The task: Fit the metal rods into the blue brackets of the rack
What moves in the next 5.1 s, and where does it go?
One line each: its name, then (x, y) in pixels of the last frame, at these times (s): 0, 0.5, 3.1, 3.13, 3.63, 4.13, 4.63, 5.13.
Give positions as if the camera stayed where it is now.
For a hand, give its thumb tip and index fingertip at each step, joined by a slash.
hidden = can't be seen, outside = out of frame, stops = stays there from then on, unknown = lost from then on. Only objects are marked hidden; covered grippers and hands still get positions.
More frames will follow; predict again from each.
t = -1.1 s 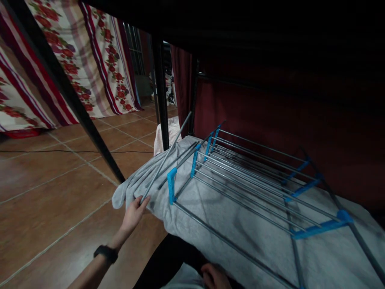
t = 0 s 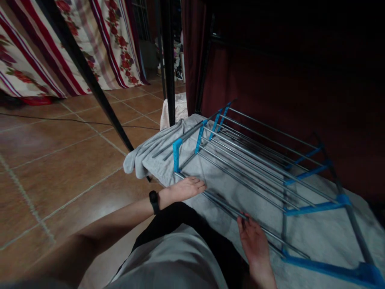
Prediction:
grey metal rod: (232, 209) (230, 200) (243, 199) (241, 199) (233, 198) (230, 199) (228, 198) (225, 191)
left hand: (199, 188)/(205, 188) (207, 184)/(212, 184) unknown
right hand: (252, 222)/(252, 218) (260, 221)/(260, 216) (297, 233)/(291, 231) (293, 232)/(288, 231) (279, 233)/(280, 232) (279, 237)/(280, 234) (277, 233)/(279, 232) (273, 224)/(274, 227)

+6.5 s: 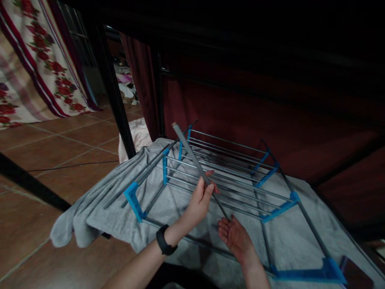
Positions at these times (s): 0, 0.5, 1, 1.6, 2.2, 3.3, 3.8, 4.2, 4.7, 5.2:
grey metal rod: (206, 179) (257, 194) (199, 206) (202, 214) (202, 216) (198, 212) (199, 212) (199, 214) (199, 212) (200, 216)
left hand: (213, 186)/(213, 173) (226, 198)/(237, 188) (210, 216)/(220, 211) (195, 213)/(203, 212) (191, 214)/(199, 213) (190, 213)/(199, 212) (192, 213)/(199, 211) (192, 214)/(199, 212) (190, 213)/(198, 212) (197, 218)/(200, 215)
right hand: (230, 217)/(225, 219) (244, 219)/(242, 214) (246, 222)/(243, 221) (247, 230)/(246, 229) (248, 236)/(247, 232) unknown

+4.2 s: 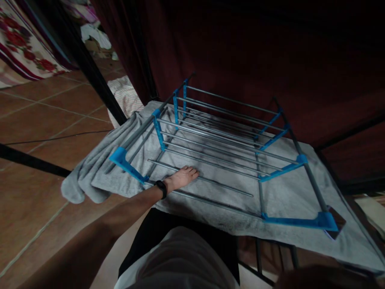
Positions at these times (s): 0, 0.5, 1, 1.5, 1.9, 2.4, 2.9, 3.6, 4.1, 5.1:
grey metal rod: (199, 177) (198, 175) (197, 178) (201, 179) (201, 184) (199, 188) (197, 190) (200, 189) (204, 188) (205, 192)
left hand: (191, 177)/(198, 175) (189, 176)/(198, 175) (196, 181)/(199, 178) (186, 177)/(187, 172) (182, 181)/(186, 178) (183, 185)/(187, 183) (182, 186)/(187, 184) (183, 186)/(191, 183) (183, 187)/(191, 183) (145, 176)/(143, 169)

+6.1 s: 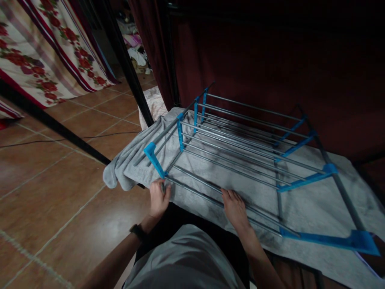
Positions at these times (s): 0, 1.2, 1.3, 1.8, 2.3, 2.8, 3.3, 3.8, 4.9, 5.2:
grey metal rod: (226, 194) (225, 186) (225, 186) (226, 188) (226, 188) (226, 188) (226, 188) (223, 192) (215, 187) (216, 190)
metal rack with blue brackets: (236, 156) (235, 147) (235, 147) (236, 147) (235, 146) (234, 148) (234, 153) (237, 159) stops
left hand: (169, 186)/(166, 181) (188, 190)/(192, 188) (188, 190)/(192, 188) unknown
right hand: (226, 198)/(221, 191) (228, 193)/(224, 190) (227, 194)/(224, 190) (260, 229)/(255, 222) (285, 240)/(287, 229) (284, 240)/(284, 229) (278, 242)/(284, 237) (213, 190)/(209, 180) (189, 177)/(186, 175) (185, 176)/(183, 172)

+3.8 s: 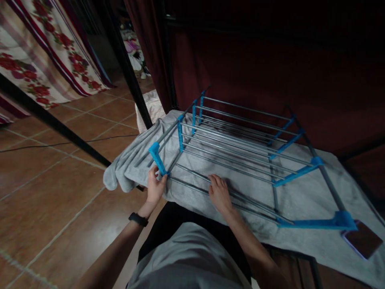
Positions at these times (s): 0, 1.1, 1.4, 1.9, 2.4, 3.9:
grey metal rod: (223, 188) (215, 182) (216, 185) (216, 185) (216, 188) (218, 190)
left hand: (167, 174)/(160, 166) (168, 166)/(166, 164) (168, 164)/(166, 164) (168, 162)/(167, 160) (169, 163)/(167, 159) (172, 169)/(171, 166)
right hand: (213, 186)/(209, 177) (190, 174)/(187, 173) (186, 173)/(184, 169) (182, 173)/(183, 173) (181, 174)/(179, 172) (183, 176)/(175, 166)

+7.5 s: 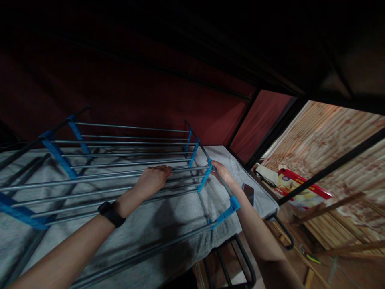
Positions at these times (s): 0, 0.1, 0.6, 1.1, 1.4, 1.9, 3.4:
metal rack with blue brackets: (140, 178) (141, 178) (142, 188) (141, 189) (142, 188) (140, 189) (135, 191)
left hand: (170, 173)/(170, 173) (171, 174)/(171, 173) (169, 177)/(170, 177) (149, 183)/(145, 180) (147, 182)/(143, 180) (147, 181)/(143, 181) outside
right hand: (211, 163)/(208, 164) (211, 163)/(208, 164) (208, 165)/(207, 165) (208, 168)/(208, 165) (209, 168)/(208, 165) (208, 167)/(207, 165) (190, 177)/(188, 174)

